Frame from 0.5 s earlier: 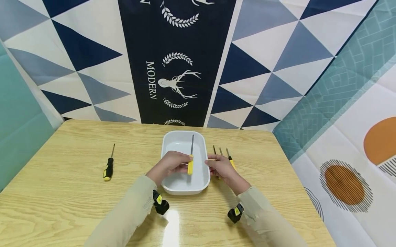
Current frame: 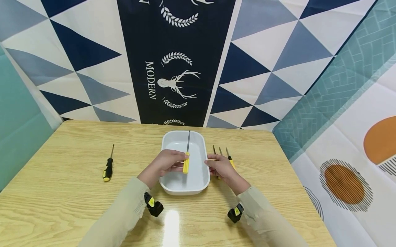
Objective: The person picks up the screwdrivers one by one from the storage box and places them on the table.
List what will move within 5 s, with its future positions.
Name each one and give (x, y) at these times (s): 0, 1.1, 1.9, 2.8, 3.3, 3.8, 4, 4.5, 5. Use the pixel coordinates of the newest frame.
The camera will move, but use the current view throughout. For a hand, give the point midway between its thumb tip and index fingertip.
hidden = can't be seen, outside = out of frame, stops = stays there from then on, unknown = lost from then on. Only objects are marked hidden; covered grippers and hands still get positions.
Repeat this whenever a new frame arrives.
yellow-handled screwdriver: (187, 156) (163, 150) (151, 151) (139, 156) (133, 157) (129, 160) (129, 161) (130, 163) (132, 164)
left hand: (194, 157) (170, 150) (158, 152) (145, 156) (139, 157) (136, 160) (136, 162) (137, 164) (138, 165)

